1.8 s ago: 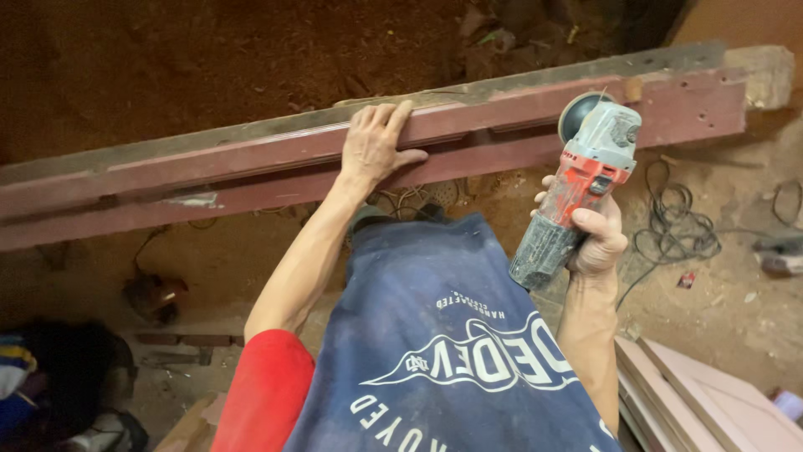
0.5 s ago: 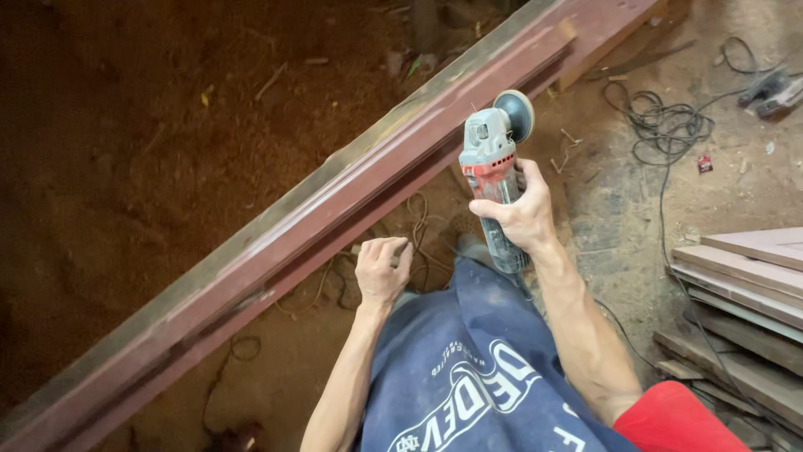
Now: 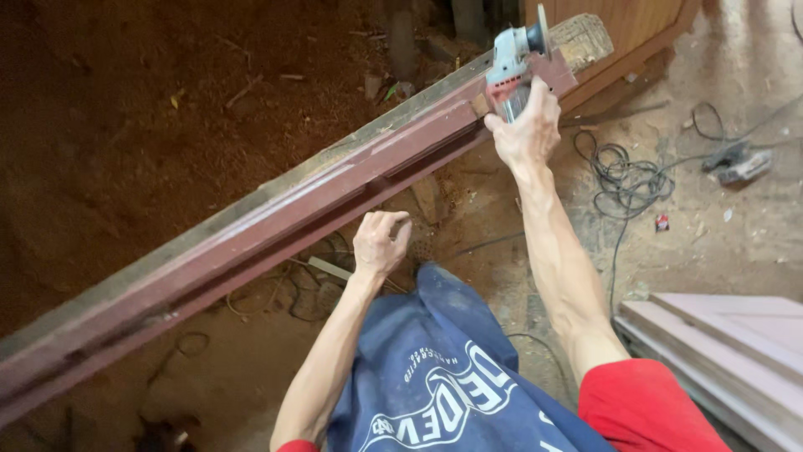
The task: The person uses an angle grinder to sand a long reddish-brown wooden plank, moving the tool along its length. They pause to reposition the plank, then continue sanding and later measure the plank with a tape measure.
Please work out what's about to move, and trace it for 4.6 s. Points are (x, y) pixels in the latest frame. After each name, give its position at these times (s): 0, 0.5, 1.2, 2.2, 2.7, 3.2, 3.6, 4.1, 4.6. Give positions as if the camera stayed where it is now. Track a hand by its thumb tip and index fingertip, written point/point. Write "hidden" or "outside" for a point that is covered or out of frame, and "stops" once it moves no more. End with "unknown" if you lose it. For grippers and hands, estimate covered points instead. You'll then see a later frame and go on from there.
grey and red angle grinder: (511, 82) (541, 14) hidden (505, 143) hidden hidden hidden hidden hidden
long narrow reddish-brown wooden plank: (245, 244) (245, 244) (302, 188) (247, 238) (196, 291) (210, 287) (176, 344) outside outside
left hand: (408, 225)/(404, 218) (406, 169)/(381, 139) (364, 176)/(362, 151) (209, 266)/(186, 286) (115, 308)/(114, 348) (149, 360)/(148, 358) (150, 372)/(157, 359) outside outside
right hand: (489, 120)/(537, 77) (525, 73)/(550, 12) (403, 125)/(398, 95) (296, 247)/(303, 237) (250, 243)/(282, 243) (206, 248)/(218, 234) (124, 321)/(124, 300) outside outside

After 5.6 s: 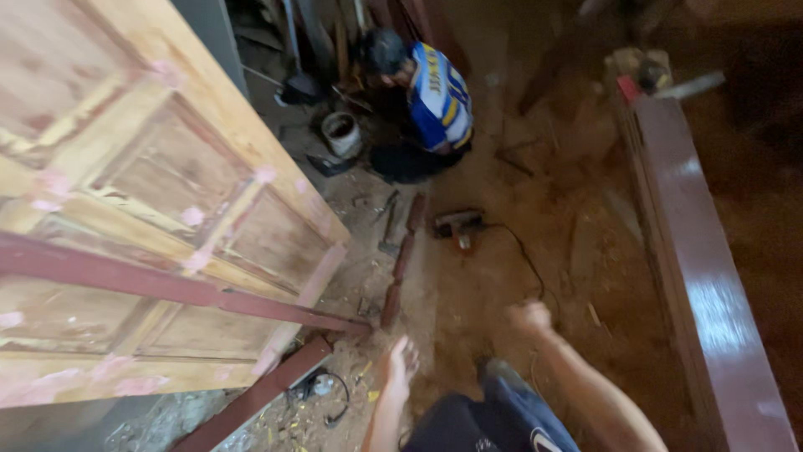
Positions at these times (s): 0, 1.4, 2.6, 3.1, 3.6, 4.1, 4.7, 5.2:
long narrow reddish-brown wooden plank: outside outside outside outside (718, 122) (686, 249) (678, 297) (698, 378)
left hand: (406, 330)/(409, 331) outside outside outside (645, 79)/(673, 78) (647, 188)/(674, 199) (648, 253)/(664, 258) (669, 357)/(700, 368)
right hand: (504, 305)/(512, 312) (541, 22)/(540, 26) outside outside (734, 143)/(726, 155) (684, 246)/(660, 285) (680, 287)/(662, 326) (675, 357)/(667, 398)

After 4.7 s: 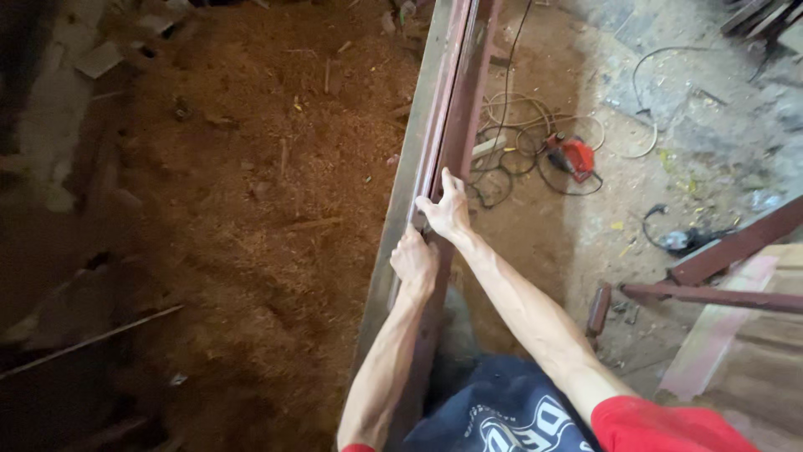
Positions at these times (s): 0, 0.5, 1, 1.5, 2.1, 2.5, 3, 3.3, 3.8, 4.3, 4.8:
long narrow reddish-brown wooden plank: (433, 188) (453, 115) (478, 52) outside outside outside outside outside outside outside outside
left hand: (428, 243)/(414, 236) (459, 141)/(439, 129) (497, 53)/(490, 33) (544, 47)/(526, 49) outside outside outside outside outside outside outside
right hand: (419, 201)/(449, 169) (459, 138)/(470, 113) (508, 67)/(508, 62) outside outside outside outside outside outside outside outside

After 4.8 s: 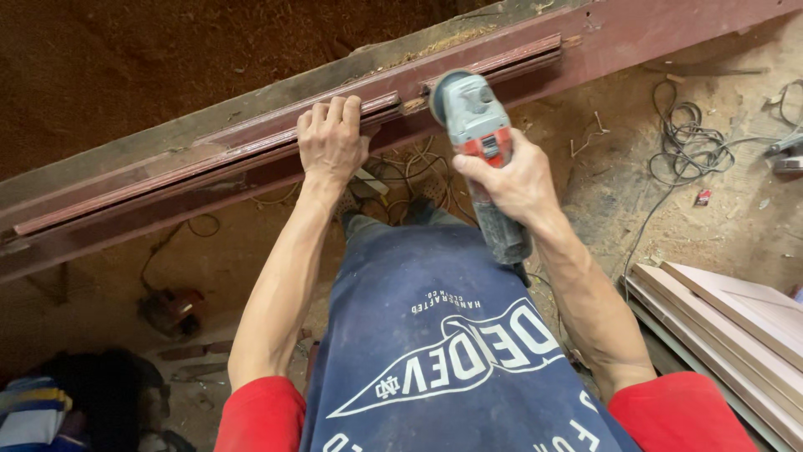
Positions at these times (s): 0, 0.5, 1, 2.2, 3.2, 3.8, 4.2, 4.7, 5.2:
grey and red angle grinder: (484, 161) (508, 147) (487, 155) (580, 128) (575, 134) (464, 195) (419, 180) (416, 184) (454, 183)
long narrow reddish-brown wooden plank: (213, 163) (212, 160) (210, 163) (218, 158) (212, 158) (240, 148) (198, 186) (195, 190) (201, 186)
left hand: (360, 133)/(354, 100) (354, 131)/(354, 97) (356, 133)/(354, 99) (352, 130)/(352, 98) (358, 129)/(352, 97) (262, 173)/(220, 145) (371, 138)/(343, 103) (365, 163)/(347, 135) (356, 159)/(340, 125)
right hand: (461, 162)/(479, 145) (488, 143)/(499, 129) (466, 154)/(484, 138) (557, 116)/(563, 108) (570, 115)/(573, 106) (456, 195)/(470, 172) (411, 178)/(426, 156) (405, 189)/(427, 164) (436, 183)/(459, 165)

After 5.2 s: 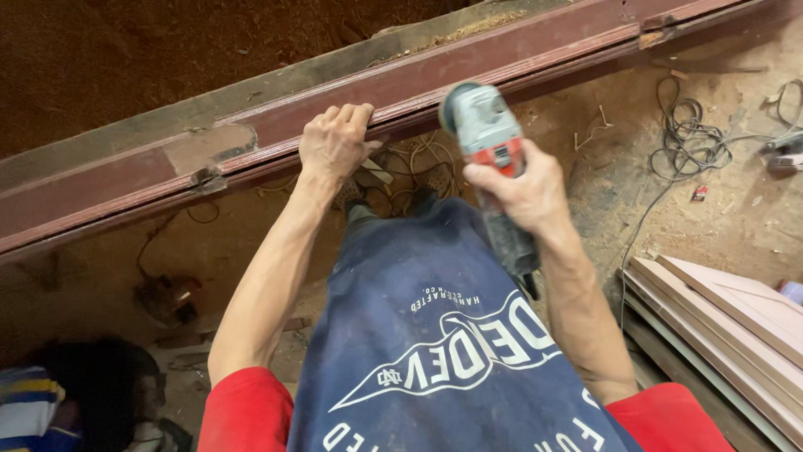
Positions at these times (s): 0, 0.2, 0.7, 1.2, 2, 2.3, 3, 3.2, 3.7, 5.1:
grey and red angle grinder: (494, 171) (557, 153) (511, 161) (656, 122) (464, 174) (553, 152) (314, 219) (286, 226) (322, 224) (422, 192)
long narrow reddish-brown wooden plank: (226, 171) (225, 172) (231, 172) (236, 167) (228, 173) (226, 169) (244, 172) (249, 168) (248, 169) (241, 174)
left hand: (379, 147)/(365, 111) (379, 147)/(363, 112) (417, 134)/(408, 92) (414, 133)/(401, 95) (370, 150)/(350, 118) (369, 146)/(348, 119) (248, 181)/(216, 162) (248, 183)/(222, 162) (248, 187)/(222, 164) (297, 174)/(272, 136)
right hand: (473, 171)/(492, 153) (538, 145)/(548, 129) (491, 167)/(511, 144) (641, 109)/(642, 97) (441, 180)/(469, 145) (532, 143)/(540, 128) (287, 221)/(315, 203) (256, 234)/(291, 211) (295, 230)/(325, 204) (397, 181)/(417, 165)

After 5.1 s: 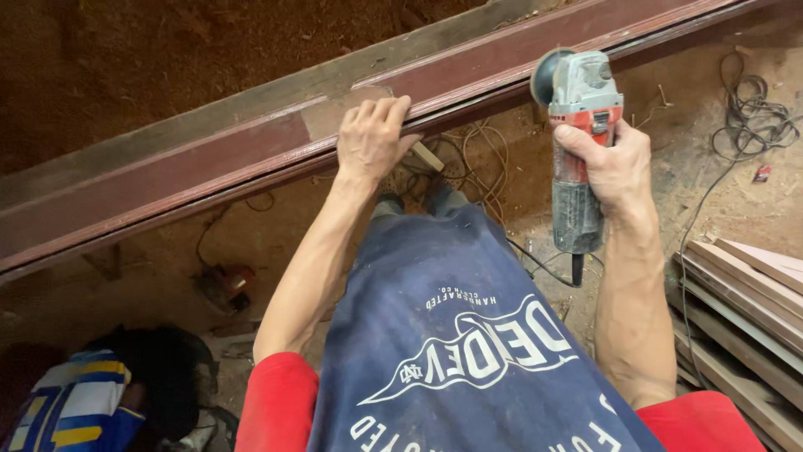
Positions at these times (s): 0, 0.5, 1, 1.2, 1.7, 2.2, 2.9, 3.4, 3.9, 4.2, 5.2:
grey and red angle grinder: (581, 143) (498, 173) (671, 121) (604, 131) (696, 105) (541, 158) (563, 183) (493, 177) (427, 183) (515, 152) (513, 153)
long narrow reddish-brown wooden plank: (364, 138) (353, 139) (350, 141) (354, 140) (359, 136) (350, 142) (370, 133) (510, 65) (509, 67) (513, 64) (521, 64)
left hand: (416, 139)/(401, 97) (417, 138)/(414, 96) (420, 134)/(413, 97) (452, 123)/(445, 83) (458, 121)/(451, 87) (415, 138)/(408, 101) (295, 183)/(259, 164) (403, 135)/(371, 105) (346, 161)/(314, 143) stops
right hand: (560, 131)/(570, 118) (476, 184)/(501, 147) (657, 104)/(657, 94) (586, 133)/(596, 116) (679, 95)/(678, 83) (519, 162)/(535, 142) (558, 165)/(564, 151) (473, 177)/(483, 156) (402, 189)/(425, 164) (489, 146)/(504, 129) (489, 144)/(502, 126)

